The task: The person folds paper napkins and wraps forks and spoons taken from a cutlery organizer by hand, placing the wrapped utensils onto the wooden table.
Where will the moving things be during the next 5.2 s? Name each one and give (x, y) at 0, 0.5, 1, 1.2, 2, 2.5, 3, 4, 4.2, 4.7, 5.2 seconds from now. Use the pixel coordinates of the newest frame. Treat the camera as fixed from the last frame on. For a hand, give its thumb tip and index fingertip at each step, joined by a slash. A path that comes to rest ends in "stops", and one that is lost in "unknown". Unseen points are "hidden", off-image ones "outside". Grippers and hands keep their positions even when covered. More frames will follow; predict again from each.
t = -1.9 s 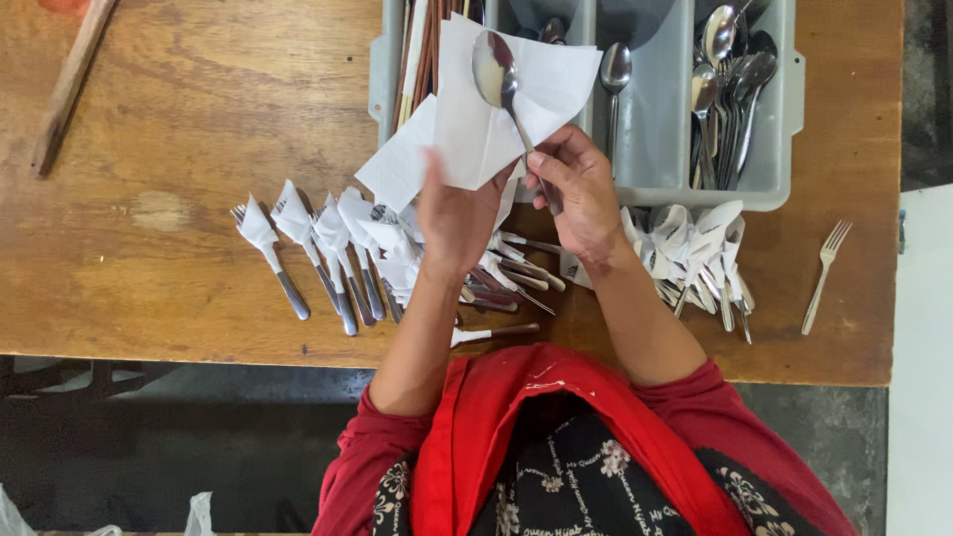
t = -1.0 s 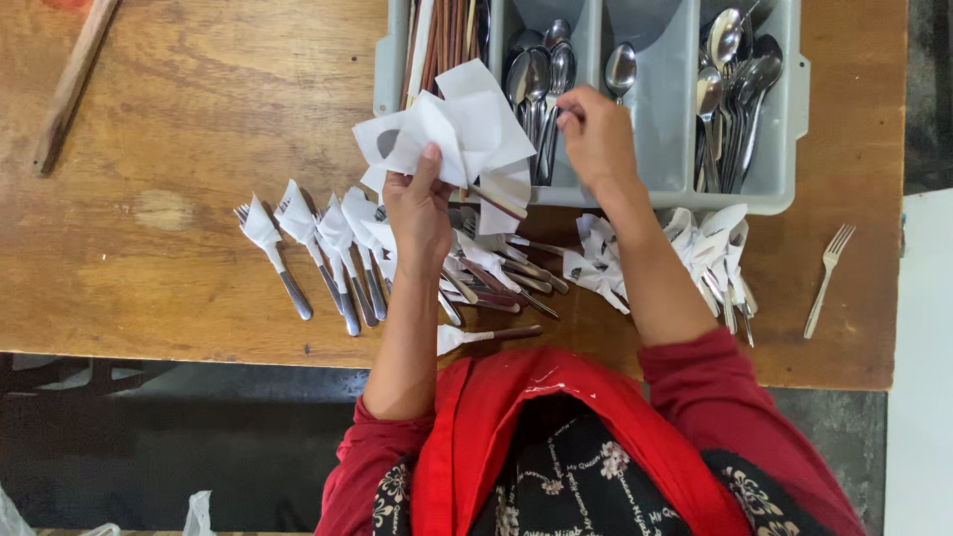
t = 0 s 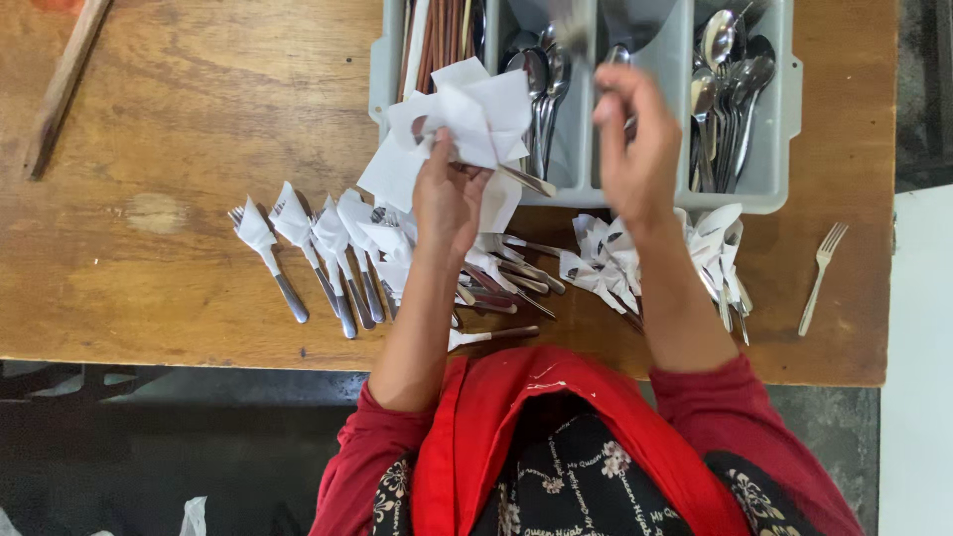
white paper napkin: (465, 119) (545, 127) (539, 114) (545, 138) (522, 138) (517, 122) (497, 144) (432, 136) (300, 129) (342, 174) (359, 195)
metal spoon: (484, 159) (543, 171) (540, 164) (549, 177) (546, 179) (544, 169) (523, 175) (459, 185) (316, 173) (354, 222) hidden
metal fork: (593, 63) (540, 168) (530, 154) (553, 182) (546, 179) (544, 169) (523, 175) (459, 185) (314, 166) (354, 222) hidden
white paper napkin: (465, 74) (465, 74) (465, 74) (465, 74) (465, 74) (465, 74) (465, 74) (465, 74) (465, 74) (482, 131) (592, 184)
left hand: (440, 136)/(457, 126) (513, 136)/(530, 123) (506, 135)/(515, 118) (525, 138)/(530, 122) (552, 174)/(572, 164) (545, 157)/(556, 155) (525, 160)/(536, 173) (459, 180)/(476, 183) (331, 167)/(352, 190) (334, 192)/(322, 197) (522, 157)/(520, 138)
right hand: (606, 101)/(596, 83) (566, 190)/(558, 168) (574, 194)/(569, 175) (574, 199)/(564, 184) (569, 203)/(560, 189) (561, 199)/(562, 186) (538, 210)/(538, 205) (511, 221)/(485, 242) (515, 146)/(508, 133) (501, 140)/(492, 128) (624, 140)/(616, 131)

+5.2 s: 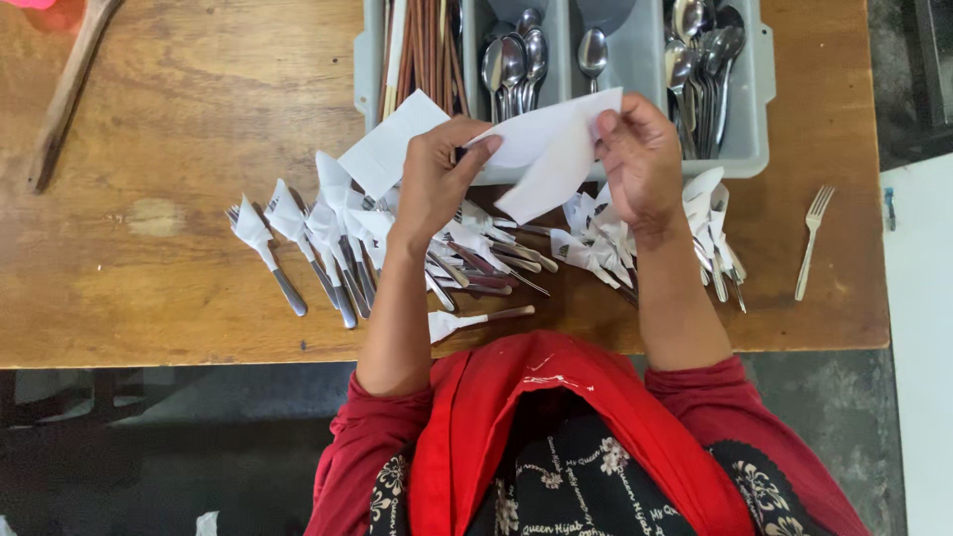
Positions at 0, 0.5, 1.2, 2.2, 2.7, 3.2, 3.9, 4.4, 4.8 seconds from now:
white paper napkin: (548, 143) (594, 146) (613, 132) (608, 155) (624, 189) (630, 189) (689, 129) (622, 164) (624, 180)
left hand: (500, 138)/(497, 120) (524, 137)/(505, 164) (543, 128)/(539, 147) (583, 178)/(577, 118) (563, 160)/(560, 156) (566, 144)/(584, 141) (584, 136)/(583, 125) (547, 121)/(521, 90) (548, 163)/(547, 163)
right hand: (601, 115)/(593, 108) (672, 150)/(681, 108) (561, 181)/(568, 172) (602, 160)/(609, 144) (632, 147)/(648, 149) (628, 147)/(645, 151) (585, 161)/(600, 99) (626, 127)/(620, 117) (653, 119)/(650, 105)

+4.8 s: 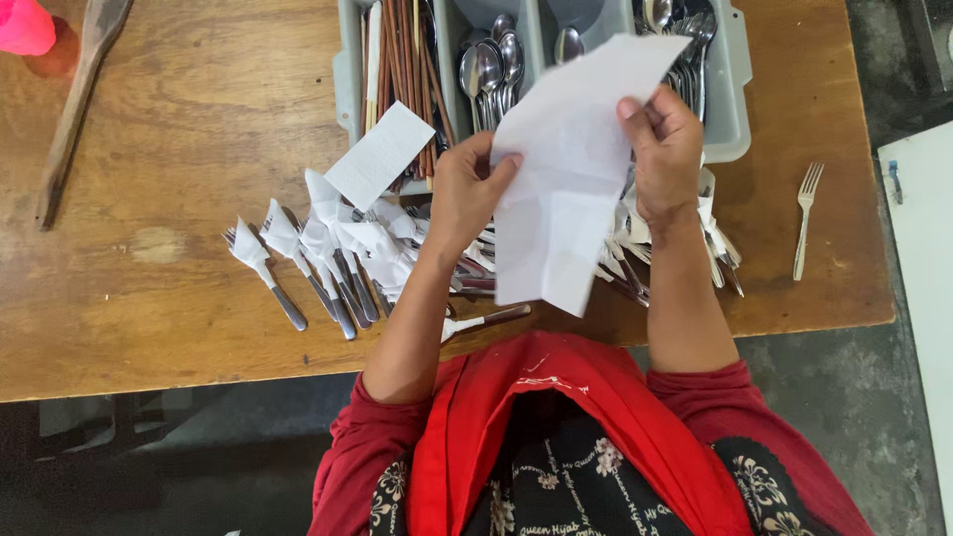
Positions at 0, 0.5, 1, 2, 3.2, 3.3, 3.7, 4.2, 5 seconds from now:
white paper napkin: (569, 164) (561, 159) (553, 214) (546, 164) (543, 179) (537, 174) (450, 136) (471, 106) (496, 130)
metal spoon: hidden hidden hidden hidden (667, 104) (674, 84) (678, 66) (524, 133) hidden
left hand: (520, 158)/(521, 158) (504, 165)/(505, 156) (491, 167)/(511, 152) (521, 197)/(528, 172) (527, 214)/(527, 188) (522, 210)/(520, 183) (450, 177)/(426, 144) (465, 151)/(443, 113) (486, 173)/(470, 138)
right hand: (621, 105)/(617, 91) (591, 173)/(592, 136) (614, 153)/(611, 149) (571, 242)/(551, 228) (673, 95)/(677, 92) (675, 97)/(682, 100) (678, 76)/(691, 80) (523, 135)/(521, 129) (657, 128)/(674, 126)

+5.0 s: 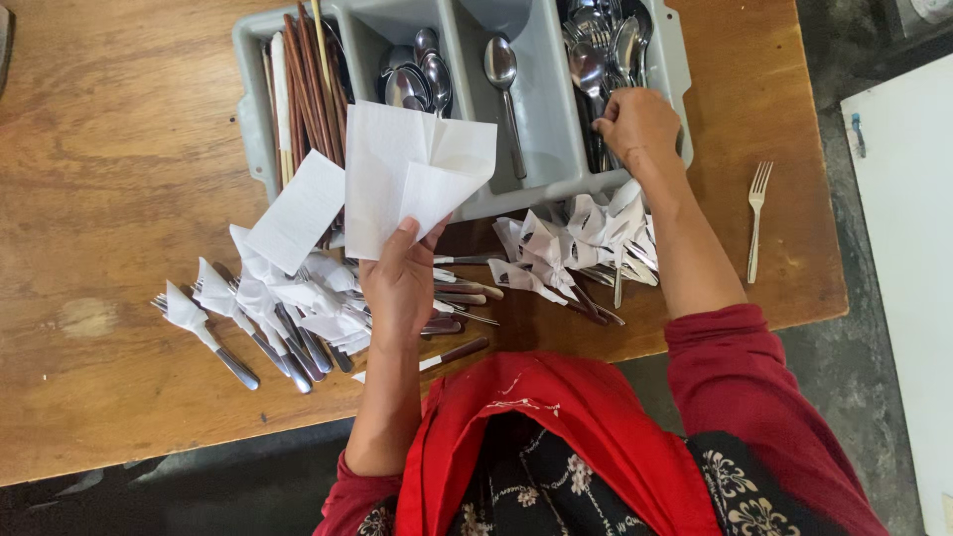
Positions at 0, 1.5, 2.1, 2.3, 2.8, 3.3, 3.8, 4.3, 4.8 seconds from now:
white paper napkin: (412, 174) (484, 155) (429, 184) (443, 186) (443, 175) (453, 176) (443, 181) (452, 182) (471, 156)
metal spoon: (597, 101) (485, 181) (441, 225) (449, 228) (451, 213) (461, 216) (453, 220) (459, 222) (477, 195)
metal fork: hidden hidden hidden (615, 98) (756, 79) (764, 193) (757, 226) stops
metal fork: hidden (602, 100) (602, 100) (602, 100) (602, 100) (602, 100) (602, 100) (597, 110) (571, 179)
left hand: (407, 222)/(388, 183) (431, 206)/(445, 169) (416, 194)/(421, 181) (418, 191)/(430, 183) (419, 186)/(430, 172) (424, 189)/(443, 177) (415, 195)/(435, 184) (426, 196)/(445, 187) (444, 172)/(457, 158)
right hand: (595, 130)/(612, 127) (511, 211)/(512, 192) (606, 111)/(603, 106) (613, 95)/(623, 92) (752, 92)/(748, 92) (753, 167)/(754, 152) (615, 124)/(632, 117) (597, 119)/(613, 122) (586, 160)/(579, 144)

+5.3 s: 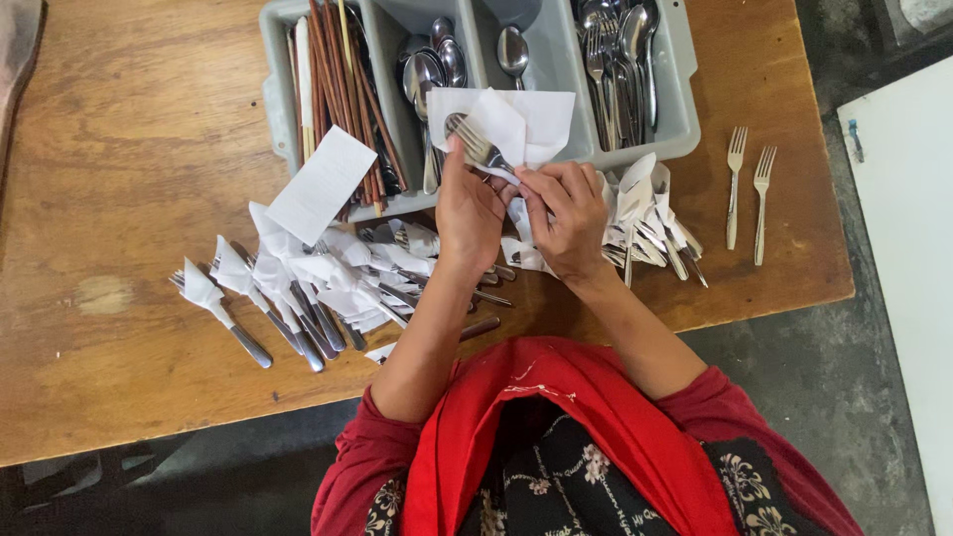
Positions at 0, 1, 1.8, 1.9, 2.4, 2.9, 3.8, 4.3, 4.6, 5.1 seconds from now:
white paper napkin: (506, 127) (451, 160) (457, 130) (459, 131) (466, 116) (471, 142) (508, 227) (474, 250) stops
metal spoon: (506, 176) (495, 189) (494, 179) (497, 183) (495, 179) (495, 201) (537, 262) (513, 281) stops
metal fork: (502, 170) (496, 191) (495, 180) (497, 183) (495, 180) (495, 202) (536, 262) (513, 281) stops
white paper napkin: (320, 185) (320, 185) (320, 185) (320, 185) (320, 185) (320, 185) (323, 151) (333, 156) (369, 151) (440, 157)
left hand: (454, 147)/(488, 131) (462, 135)/(476, 119) (493, 170)/(505, 169) (492, 166)/(503, 171) (490, 169)/(505, 180) (498, 186)/(511, 193) (343, 186)/(323, 162) (336, 191)/(335, 186) (355, 171)/(356, 172) (444, 158)/(451, 161)
right hand: (525, 185)/(521, 169) (515, 206)/(510, 186) (510, 210)/(510, 196) (519, 208)/(504, 195) (522, 206)/(504, 212) (519, 220)/(498, 235) (538, 265)/(539, 249) (484, 217)/(474, 204) (422, 207)/(419, 162) (475, 161)/(462, 151)

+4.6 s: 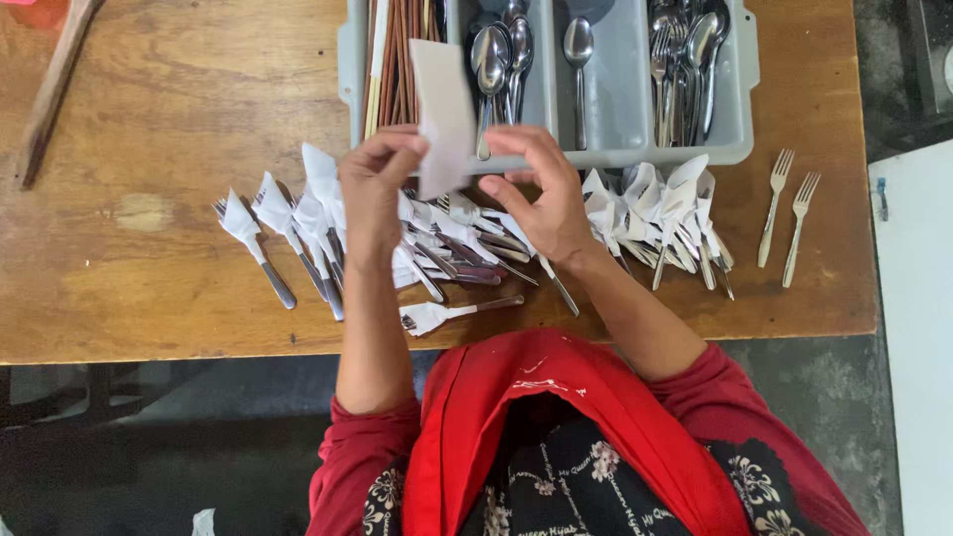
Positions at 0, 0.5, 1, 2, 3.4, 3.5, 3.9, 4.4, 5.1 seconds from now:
white paper napkin: (442, 119) (518, 133) (555, 132) (588, 156) (580, 145) (567, 150) (479, 167) (331, 251) (242, 344)
left hand: (418, 139)/(418, 141) (511, 140)/(517, 144) (478, 138)/(476, 136) (572, 166)/(556, 150) (527, 175)/(526, 159) (511, 160)/(512, 151) (412, 157)/(426, 139) (253, 249)/(258, 226) (187, 363)/(179, 340)
right hand: (483, 183)/(488, 139) (542, 147)/(530, 136) (629, 119)/(616, 130) (608, 149)/(605, 150) (598, 165)/(602, 139) (594, 162)/(596, 135) (530, 145)/(528, 128) (355, 147)/(334, 149) (242, 220)/(221, 231)

